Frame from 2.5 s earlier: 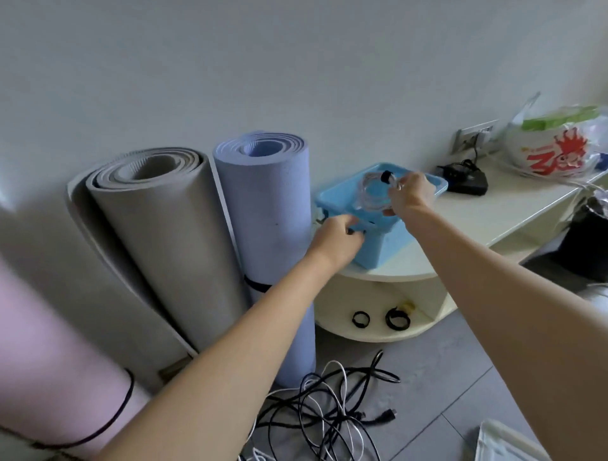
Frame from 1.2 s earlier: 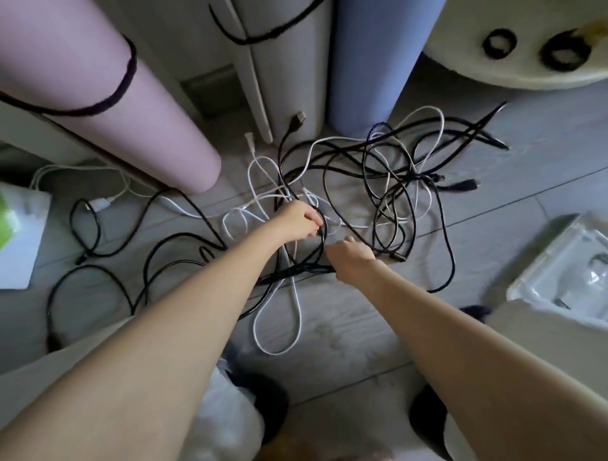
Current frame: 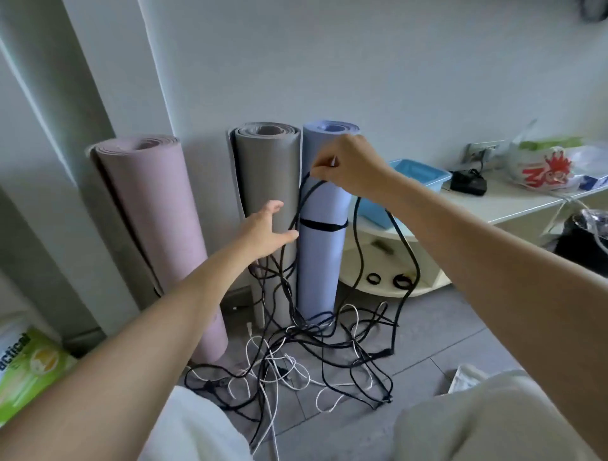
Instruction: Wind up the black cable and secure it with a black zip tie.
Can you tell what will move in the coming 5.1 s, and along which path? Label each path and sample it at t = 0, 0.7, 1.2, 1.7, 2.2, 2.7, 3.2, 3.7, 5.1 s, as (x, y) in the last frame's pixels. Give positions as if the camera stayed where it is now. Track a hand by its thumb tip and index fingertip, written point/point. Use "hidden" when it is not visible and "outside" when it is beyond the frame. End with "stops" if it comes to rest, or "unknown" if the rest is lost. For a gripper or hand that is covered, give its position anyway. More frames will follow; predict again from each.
thick black cable: (318, 185) (314, 187) (287, 161) (307, 219) (320, 215) (350, 172) (326, 211) (331, 222) (333, 221)
left hand: (295, 232)/(284, 208) (322, 235)/(327, 229) (285, 200)/(292, 218) (317, 166)/(329, 180) (316, 222)/(317, 238) (285, 242)/(288, 244) (325, 236)/(318, 248) (262, 281)/(261, 278) (295, 229)/(304, 250)
right hand: (318, 167)/(318, 173) (322, 176)/(324, 183) (351, 212)/(359, 216) (301, 238)/(298, 229) (355, 189)/(356, 209) (397, 172)/(385, 204) (360, 179)/(351, 202) (398, 159)/(392, 165) (348, 219)/(362, 224)

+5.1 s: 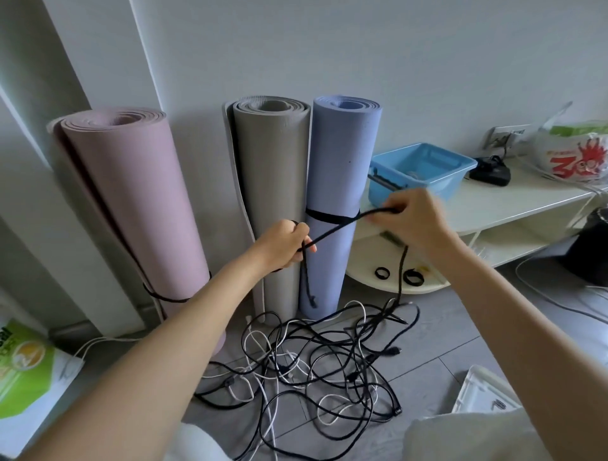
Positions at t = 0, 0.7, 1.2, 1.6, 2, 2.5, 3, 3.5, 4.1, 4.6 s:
thick black cable: (351, 221) (350, 174) (338, 242) (295, 222) (298, 241) (334, 260) (352, 247) (301, 214) (310, 260) (280, 251)
left hand: (303, 225)/(313, 250) (324, 197)/(342, 235) (337, 167)/(377, 173) (256, 157)/(262, 153) (310, 195)/(322, 205) (346, 207)/(365, 248) (355, 175)/(388, 197) (296, 146)/(301, 145) (357, 249)/(355, 241) (298, 255)/(275, 284)
right hand: (366, 215)/(384, 223) (366, 179)/(363, 214) (333, 284)/(345, 293) (335, 227)/(332, 231) (322, 243)/(319, 252) (348, 213)/(337, 234) (353, 188)/(355, 220) (324, 255)/(328, 269) (343, 253)/(364, 248) (367, 191)/(389, 204)

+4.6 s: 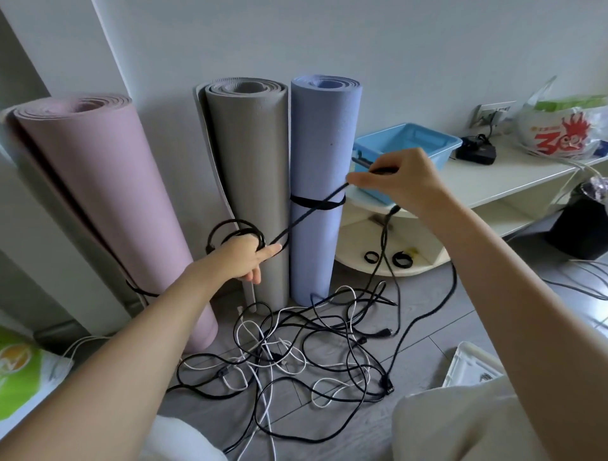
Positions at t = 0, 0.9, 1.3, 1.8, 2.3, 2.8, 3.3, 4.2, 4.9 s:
thick black cable: (261, 240) (299, 235) (313, 222) (275, 196) (294, 252) (310, 231) (280, 196) (227, 203) (286, 263)
left hand: (281, 243)/(260, 274) (324, 188)/(360, 203) (338, 177)/(364, 197) (235, 113)/(279, 110) (333, 213)/(342, 257) (320, 179)/(367, 216) (269, 139)/(301, 135) (214, 151)/(227, 149) (327, 261)/(353, 263)
right hand: (347, 173)/(369, 186) (316, 216)/(299, 212) (337, 209)/(340, 198) (295, 256)/(298, 274) (305, 265)/(333, 265) (324, 242)/(333, 248) (296, 258)/(288, 238) (283, 274)/(289, 287) (324, 222)/(342, 223)

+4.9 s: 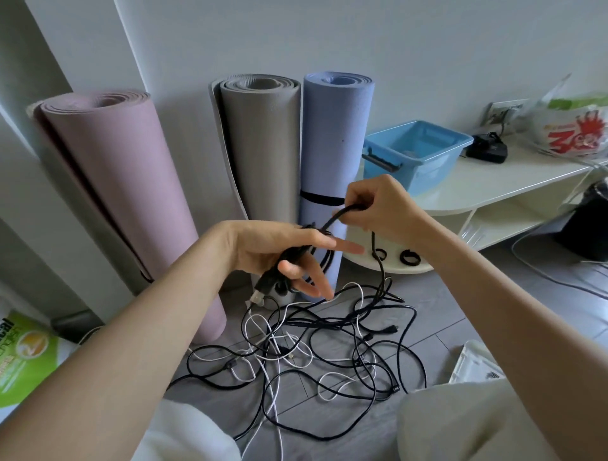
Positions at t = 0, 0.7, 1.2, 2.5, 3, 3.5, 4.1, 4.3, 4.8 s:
thick black cable: (299, 255) (283, 218) (322, 254) (295, 255) (330, 251) (289, 174) (292, 246) (327, 252) (329, 206)
left hand: (340, 253)/(364, 256) (326, 215)/(316, 171) (339, 277)/(377, 263) (342, 249)/(344, 225) (348, 197)/(398, 247) (284, 134)/(302, 115) (341, 206)/(345, 225) (377, 257)/(393, 257) (320, 197)/(359, 203)
right hand: (335, 216)/(354, 217) (327, 256)/(336, 260) (375, 172)/(379, 184) (356, 174)/(380, 191) (386, 169)/(405, 178) (319, 262)/(335, 264) (345, 209)/(368, 215) (353, 192)/(376, 204) (363, 168)/(320, 207)

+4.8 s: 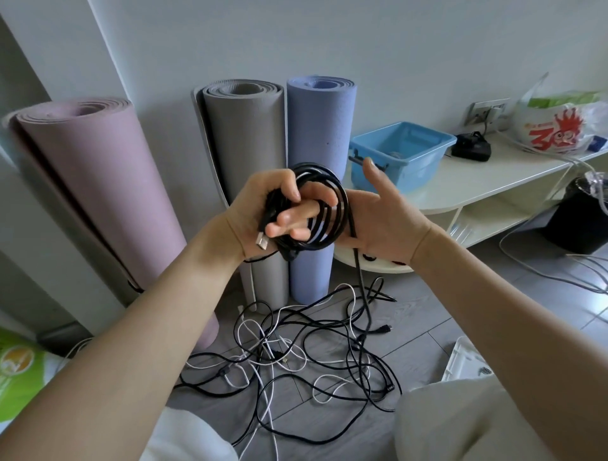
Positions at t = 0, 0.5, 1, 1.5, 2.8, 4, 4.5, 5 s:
thick black cable: (312, 209) (325, 180) (305, 191) (275, 167) (317, 262) (254, 207) (337, 227) (345, 232)
left hand: (301, 201)/(339, 206) (312, 164)/(325, 173) (291, 166)/(304, 180) (261, 117)/(259, 142) (338, 227)/(335, 270) (262, 162)/(284, 191) (366, 235)/(347, 241) (375, 203)/(367, 221)
right hand: (343, 171)/(305, 210) (352, 151)/(347, 183) (329, 172)/(310, 195) (297, 207)/(294, 238) (331, 199)/(347, 227) (309, 203)/(339, 226) (355, 190)/(380, 204) (351, 187)/(349, 202)

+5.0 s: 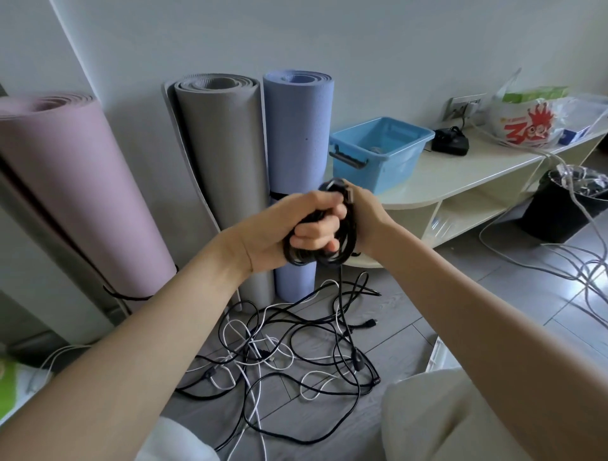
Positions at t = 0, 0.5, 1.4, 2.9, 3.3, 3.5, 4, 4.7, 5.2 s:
thick black cable: (323, 228) (241, 194) (310, 251) (342, 286) (348, 284) (346, 285) (344, 287) (336, 283) (284, 265)
black cable tie: (383, 251) (383, 251) (383, 251) (383, 251) (375, 242) (369, 240) (379, 239) (367, 240) (350, 241)
black cable tie: (383, 249) (383, 249) (383, 249) (383, 249) (377, 242) (370, 243) (361, 246) (362, 232) (314, 222)
left hand: (350, 199)/(342, 216) (243, 142)/(260, 165) (330, 249)/(312, 239) (346, 261)/(342, 266) (353, 261)/(350, 264) (350, 261)/(348, 265) (348, 263)/(346, 268) (340, 259)/(338, 264) (291, 231)/(289, 238)
right hand: (329, 183)/(328, 198) (276, 228)/(296, 255) (325, 173)/(318, 204) (373, 267)/(377, 264) (376, 261)/(376, 260) (373, 258)/(370, 257) (382, 249)/(378, 246) (365, 245)/(362, 242) (322, 228)/(315, 223)

